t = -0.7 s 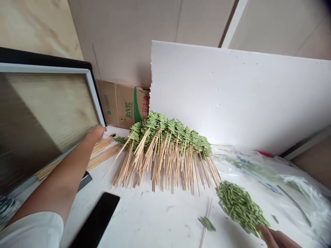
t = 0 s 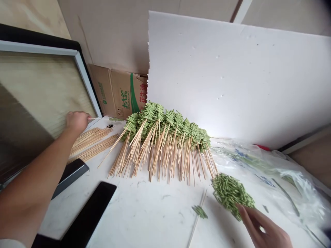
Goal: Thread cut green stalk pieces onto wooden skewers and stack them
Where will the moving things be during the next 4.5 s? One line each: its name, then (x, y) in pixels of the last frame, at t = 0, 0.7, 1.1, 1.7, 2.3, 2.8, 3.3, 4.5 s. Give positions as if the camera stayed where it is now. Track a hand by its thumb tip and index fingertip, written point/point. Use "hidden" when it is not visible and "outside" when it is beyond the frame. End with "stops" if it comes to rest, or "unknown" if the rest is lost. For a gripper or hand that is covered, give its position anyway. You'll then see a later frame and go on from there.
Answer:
wooden skewer loaded with green pieces: (105, 118) (116, 123) (124, 127) (127, 131) (125, 137) stops
skewer with a few green pieces: (197, 218) (197, 218) (197, 218) (197, 218) (197, 218) (197, 218) (197, 218) (192, 224)
clear plastic bag: (274, 179) (274, 179) (274, 179) (274, 179) (274, 179) (274, 179) (283, 176) (287, 178)
bunch of long green stalks: (306, 198) (306, 198) (306, 198) (306, 198) (306, 198) (306, 198) (265, 171) (266, 173)
left hand: (89, 120)/(89, 122) (99, 137)/(102, 134) (112, 136)/(115, 132) (127, 137)/(118, 137) (175, 202)/(171, 191) (191, 217)/(190, 214) (189, 225)/(190, 222) (190, 247)/(188, 246)
right hand: (238, 212)/(239, 212) outside outside outside/(259, 247) (273, 190)/(265, 186) (270, 149)/(266, 138) (261, 167)/(255, 164) (259, 166)/(254, 162)

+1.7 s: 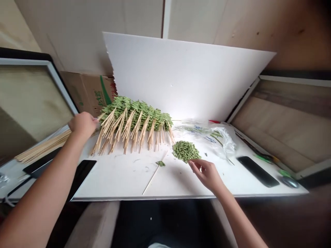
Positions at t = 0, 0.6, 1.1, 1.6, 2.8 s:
clear plastic bag: (213, 138) (213, 138) (213, 138) (218, 133) (220, 134)
bunch of long green stalks: (214, 134) (214, 134) (214, 134) (202, 129) (203, 130)
left hand: (100, 120)/(94, 123) (128, 141)/(128, 140) (145, 155)/(147, 156) (146, 162)/(148, 162) (152, 180)/(152, 181)
right hand: (189, 162)/(188, 165) (208, 140)/(206, 141) (205, 115)/(204, 109) (207, 131)/(204, 131) (206, 131)/(204, 130)

